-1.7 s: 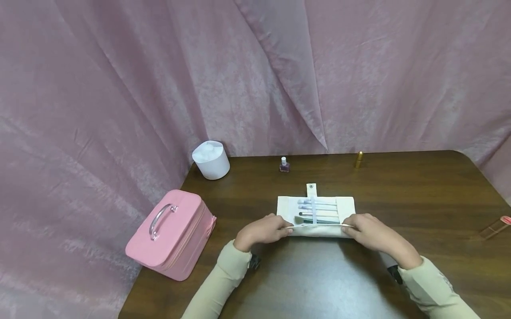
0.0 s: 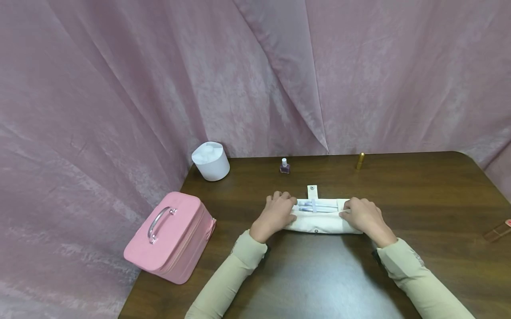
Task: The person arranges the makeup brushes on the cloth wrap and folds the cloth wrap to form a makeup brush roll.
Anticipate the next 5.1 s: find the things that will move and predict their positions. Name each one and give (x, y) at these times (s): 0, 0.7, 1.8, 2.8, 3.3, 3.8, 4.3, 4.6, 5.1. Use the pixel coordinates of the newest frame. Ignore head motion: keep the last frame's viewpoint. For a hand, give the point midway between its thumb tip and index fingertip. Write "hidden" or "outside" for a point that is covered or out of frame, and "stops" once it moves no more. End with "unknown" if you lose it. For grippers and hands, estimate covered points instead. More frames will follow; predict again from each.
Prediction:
left hand: (295, 213) (303, 233) (304, 225) (305, 214) (306, 214) (310, 228) stops
right hand: (338, 212) (331, 213) (330, 223) (321, 214) (320, 213) (320, 214) (319, 216) (319, 214) (314, 196)

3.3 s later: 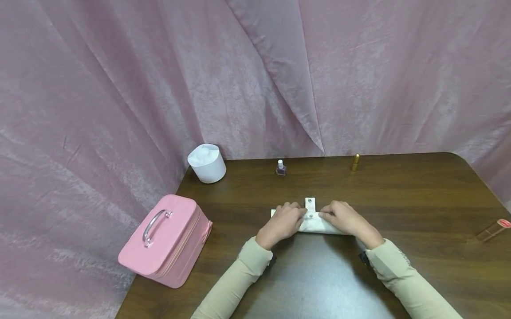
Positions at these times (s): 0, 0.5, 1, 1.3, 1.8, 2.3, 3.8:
left hand: (302, 216) (306, 230) (306, 228) (307, 233) (306, 231) (305, 232) (303, 228)
right hand: (316, 214) (316, 216) (315, 217) (315, 216) (310, 198) (304, 200) (309, 213)

